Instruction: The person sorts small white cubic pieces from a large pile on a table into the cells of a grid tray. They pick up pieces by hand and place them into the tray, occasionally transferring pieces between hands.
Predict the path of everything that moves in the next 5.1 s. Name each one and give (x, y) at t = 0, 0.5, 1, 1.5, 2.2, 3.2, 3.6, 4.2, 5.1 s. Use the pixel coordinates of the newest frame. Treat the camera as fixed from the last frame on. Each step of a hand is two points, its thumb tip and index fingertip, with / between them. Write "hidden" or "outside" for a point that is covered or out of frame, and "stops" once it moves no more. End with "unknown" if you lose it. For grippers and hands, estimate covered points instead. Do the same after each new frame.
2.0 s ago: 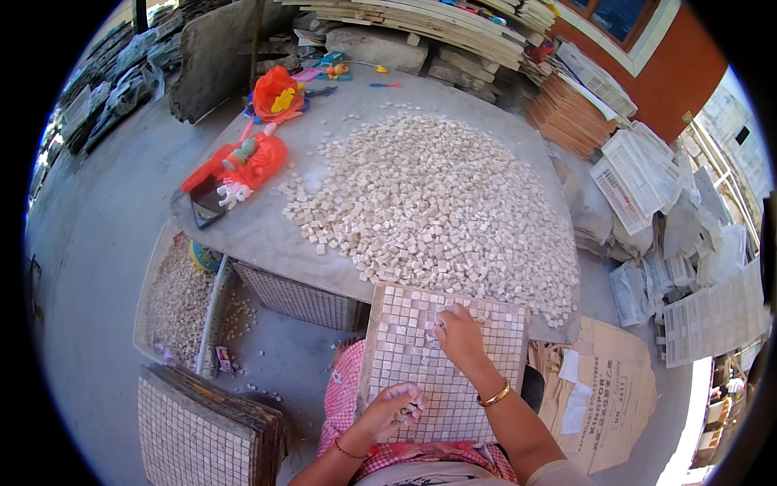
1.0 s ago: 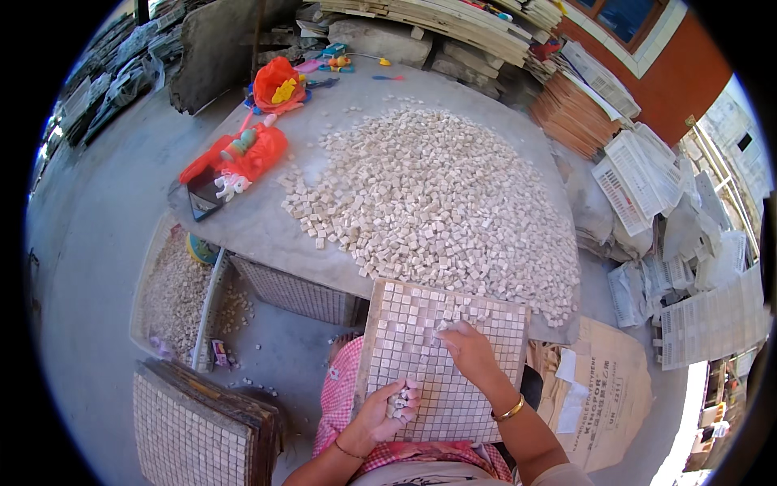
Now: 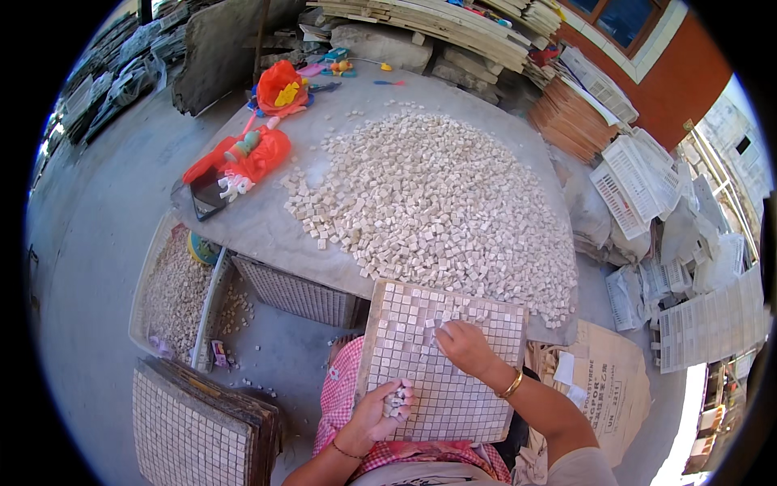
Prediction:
left hand: (395, 381)/(406, 385) (395, 379)/(409, 381) (395, 378)/(408, 379) (398, 378)/(411, 378) (394, 379)/(410, 379) (190, 316)/(219, 313) (403, 335)/(402, 315) (398, 308)/(403, 296) (417, 309)/(418, 301)
right hand: (444, 342)/(442, 335) (441, 334)/(444, 328) (441, 338)/(441, 330) (441, 342)/(447, 334) (434, 329)/(437, 321) (482, 370)/(484, 361) (491, 386)/(494, 379) (499, 400)/(503, 394) (510, 397)/(513, 392)

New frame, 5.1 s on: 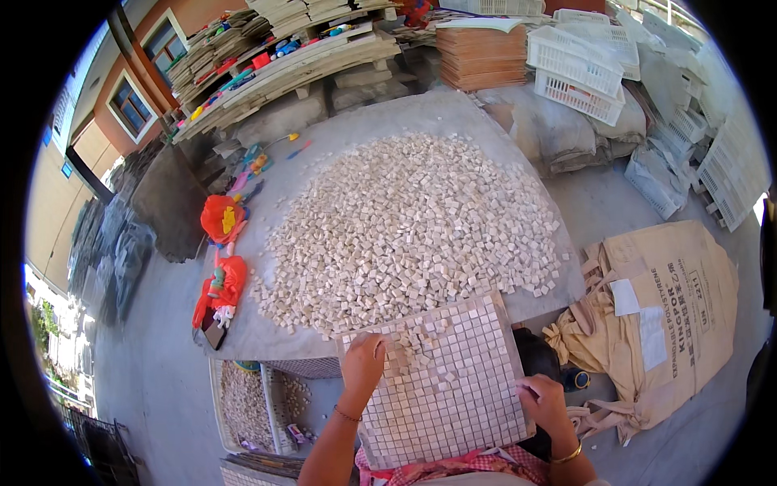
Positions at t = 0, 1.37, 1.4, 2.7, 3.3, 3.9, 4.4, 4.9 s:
left hand: (385, 346)/(383, 338) (378, 346)/(377, 340) (381, 342)/(380, 335) (392, 323)/(392, 320) (402, 347)/(402, 336) (386, 344)/(383, 342) (392, 348)/(388, 343) (407, 342)/(402, 336)
right hand: (520, 391)/(521, 384) (527, 387)/(527, 381) (528, 386)/(528, 380) (530, 378)/(529, 377) (530, 377)/(530, 376) (531, 378)/(530, 376) (511, 367)/(510, 364) (432, 319)/(429, 313)

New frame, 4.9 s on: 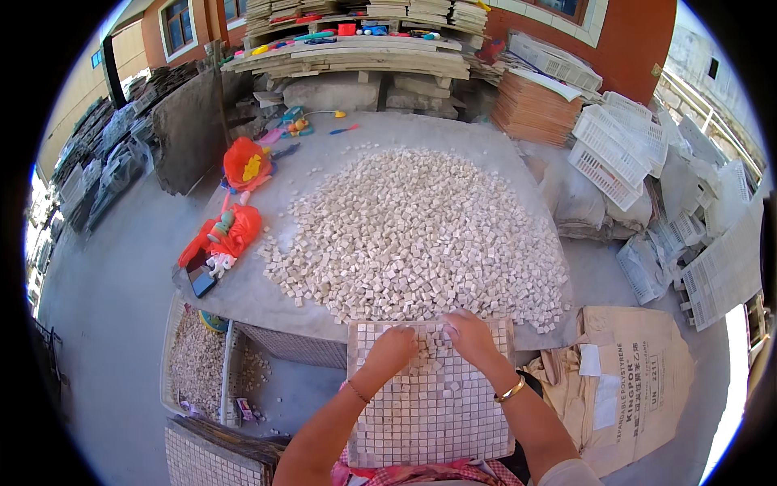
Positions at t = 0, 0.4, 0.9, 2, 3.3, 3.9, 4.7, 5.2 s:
left hand: (414, 346)/(410, 338) (399, 332)/(403, 330) (422, 348)/(432, 339) (376, 380)/(384, 380) (375, 401)/(384, 404) (368, 402)/(377, 405) (377, 402)/(385, 404) (421, 357)/(419, 350)
right hand: (447, 330)/(446, 323) (452, 333)/(452, 329) (449, 342)/(446, 332) (426, 324)/(425, 319) (431, 339)/(431, 332) (433, 336)/(431, 331) (437, 339)/(441, 336) (436, 334)/(436, 330)

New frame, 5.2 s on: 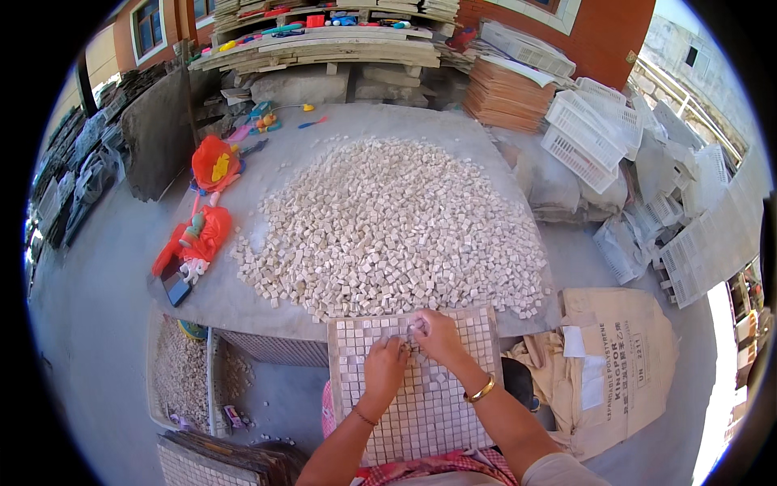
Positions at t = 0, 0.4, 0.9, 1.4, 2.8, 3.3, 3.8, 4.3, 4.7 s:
left hand: (404, 351)/(401, 344) (380, 355)/(384, 349) (405, 352)/(406, 343) (366, 363)/(370, 361) (368, 394)/(371, 391) (368, 395)/(375, 395) (370, 395)/(378, 394) (392, 385)/(398, 383) (397, 389)/(403, 388)
right hand: (417, 326)/(417, 322) (422, 341)/(421, 340) (424, 333)/(424, 332) (404, 338)/(406, 340) (392, 361)/(397, 359) (390, 367)/(398, 364) (401, 357)/(406, 355) (420, 355)/(412, 353) (438, 360)/(432, 349)

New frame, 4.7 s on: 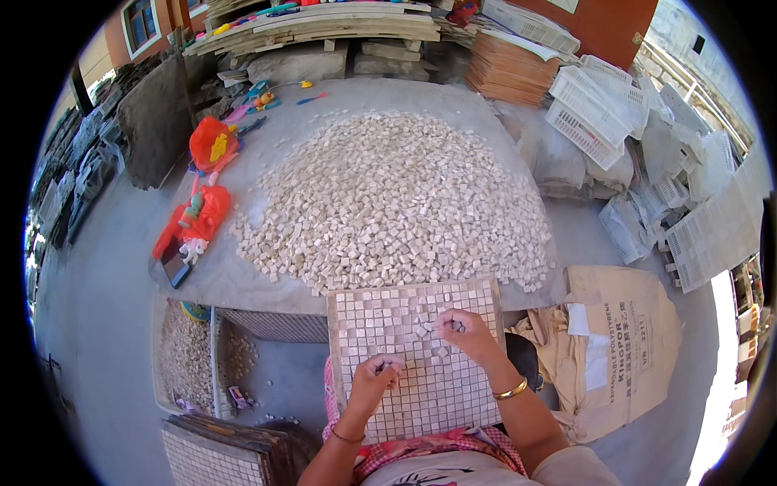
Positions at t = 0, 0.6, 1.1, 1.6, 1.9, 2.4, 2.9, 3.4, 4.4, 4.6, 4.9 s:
small white stone cube: (436, 327) (423, 322) (416, 328) (400, 335) hidden hidden hidden hidden hidden hidden hidden
left hand: (397, 365)/(403, 363) (380, 370)/(386, 370) (382, 373)/(388, 373) (379, 374)/(385, 375) (389, 358)/(390, 343) (395, 352)/(394, 338) (392, 333)/(389, 329) (392, 334)/(389, 332) (396, 310)/(396, 301) (398, 314)/(399, 302) (403, 319)/(397, 310)
right hand: (439, 334)/(433, 323) (430, 325)/(420, 325) (421, 328)/(418, 329) (400, 332)/(406, 335) (427, 336)/(427, 335) (461, 367)/(460, 364) (479, 369)/(477, 365) (474, 365)/(473, 363) (421, 326)/(414, 322) (417, 321)/(416, 318) (451, 316)/(443, 316)

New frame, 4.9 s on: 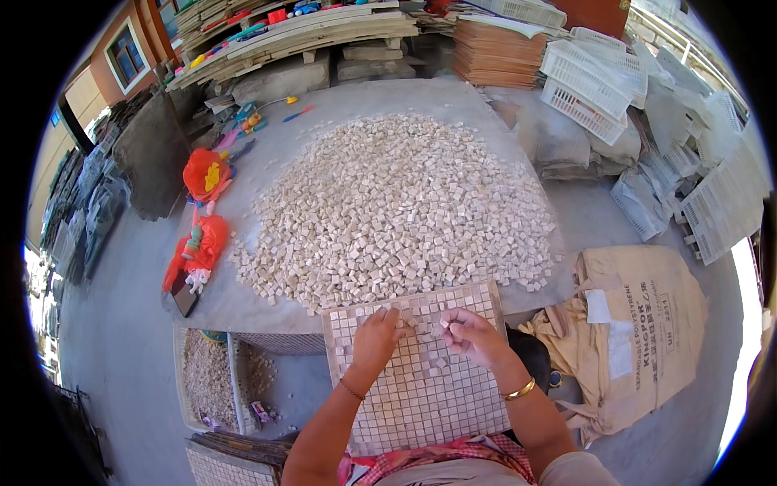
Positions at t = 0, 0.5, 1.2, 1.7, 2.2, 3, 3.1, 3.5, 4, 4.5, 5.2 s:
left hand: (401, 329)/(393, 321) (376, 311)/(380, 314) (407, 327)/(406, 320) (396, 317)/(400, 315) (412, 324)/(411, 318) (394, 372)/(401, 374) (395, 373)/(402, 375) (397, 378)/(405, 381) (402, 381)/(412, 382) stops
right hand: (445, 325)/(438, 325) (406, 322)/(410, 318) (420, 313)/(422, 309) (442, 312)/(440, 308) (429, 319)/(425, 316) (440, 324)/(443, 315) (440, 325)/(442, 316) (431, 320)/(433, 310) (427, 323)/(433, 319) (418, 315)/(425, 311) (433, 339)/(436, 332)

